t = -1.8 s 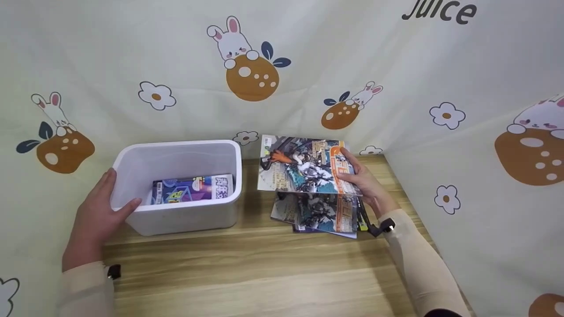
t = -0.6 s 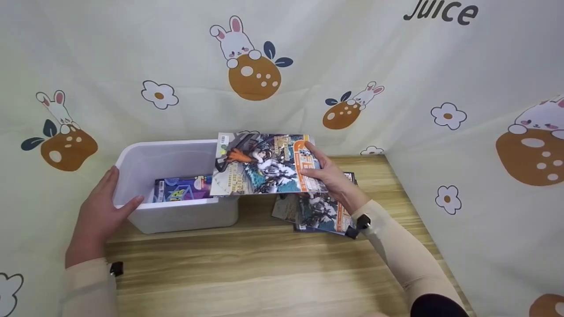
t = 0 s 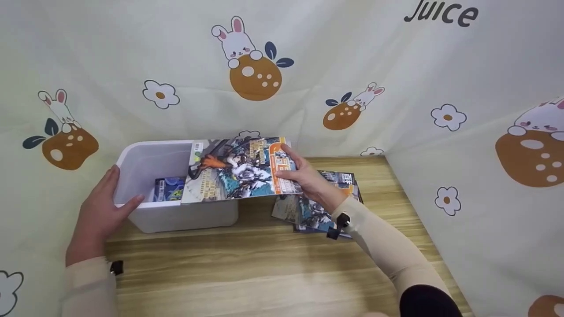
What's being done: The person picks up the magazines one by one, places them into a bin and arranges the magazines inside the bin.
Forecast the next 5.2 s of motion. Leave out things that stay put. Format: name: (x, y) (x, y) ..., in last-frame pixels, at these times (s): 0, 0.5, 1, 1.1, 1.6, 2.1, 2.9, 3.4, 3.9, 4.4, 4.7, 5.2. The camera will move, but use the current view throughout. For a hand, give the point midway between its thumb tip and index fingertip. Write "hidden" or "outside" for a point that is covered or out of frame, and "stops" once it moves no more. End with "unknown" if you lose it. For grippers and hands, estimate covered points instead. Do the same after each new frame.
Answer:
colorful magazine with orange title: (239, 169) (224, 175) (212, 176) (209, 176) (197, 176) (196, 180) (192, 181) (201, 177) (197, 180) (200, 178) (203, 182) (193, 188)
right hand: (275, 161) (258, 164) (245, 165) (242, 164) (232, 164) (229, 166) (223, 164) (223, 161) (215, 162) (209, 157) (219, 156) (274, 176)

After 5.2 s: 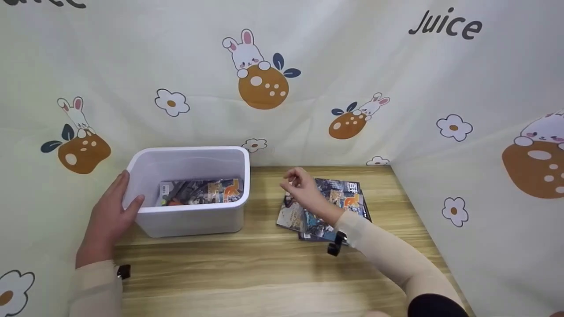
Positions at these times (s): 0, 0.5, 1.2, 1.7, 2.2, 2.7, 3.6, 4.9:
right hand: (279, 184) (334, 199) (341, 207) (344, 210) (344, 212) (343, 212) (348, 202) (348, 201)

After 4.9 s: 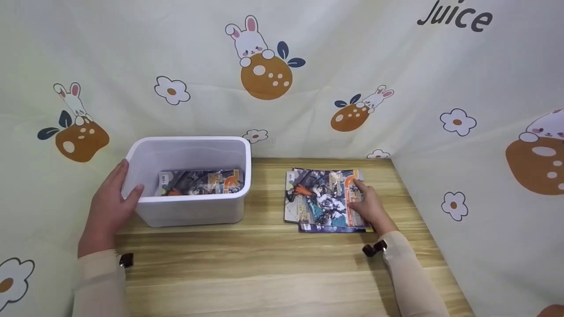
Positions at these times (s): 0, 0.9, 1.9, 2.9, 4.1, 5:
colorful magazine with orange title: (323, 197) (325, 189) (308, 163) (264, 154) (227, 161) (208, 163)
right hand: (348, 194) (350, 184) (339, 159) (297, 146) (258, 148) (238, 150)

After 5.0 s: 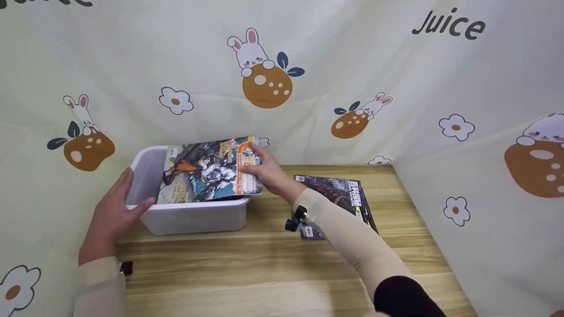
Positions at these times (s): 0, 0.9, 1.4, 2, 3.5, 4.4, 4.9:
colorful magazine with orange title: (211, 171) (192, 173) (191, 175) (198, 179) (202, 191) stops
right hand: (240, 158) (220, 159) (218, 160) (215, 158) (340, 192) (347, 200) (345, 202)

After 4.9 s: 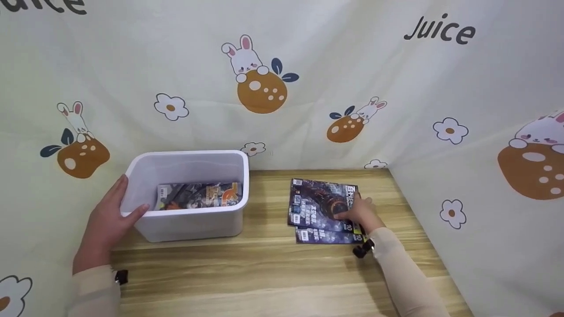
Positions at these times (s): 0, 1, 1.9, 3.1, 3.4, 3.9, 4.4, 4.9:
dark magazine with white title: (323, 205) (323, 205) (324, 205) (324, 202) (324, 198) (317, 189) (306, 176) (282, 172)
right hand: (342, 207) (342, 207) (341, 205) (344, 198) (345, 195) (341, 186) (331, 173) (309, 166)

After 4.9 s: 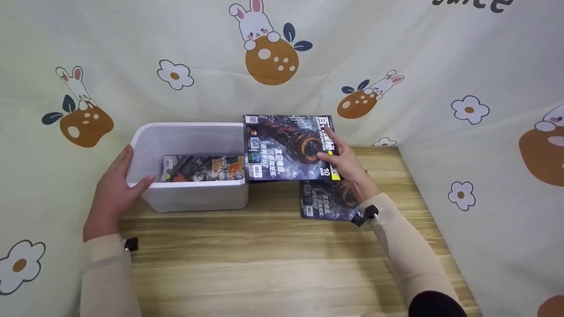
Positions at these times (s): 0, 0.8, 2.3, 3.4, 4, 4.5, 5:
dark magazine with white title: (290, 148) (246, 143) (197, 155) (202, 170) stops
right hand: (318, 142) (273, 137) (216, 144) (227, 135) (295, 167) (344, 181) (353, 191)

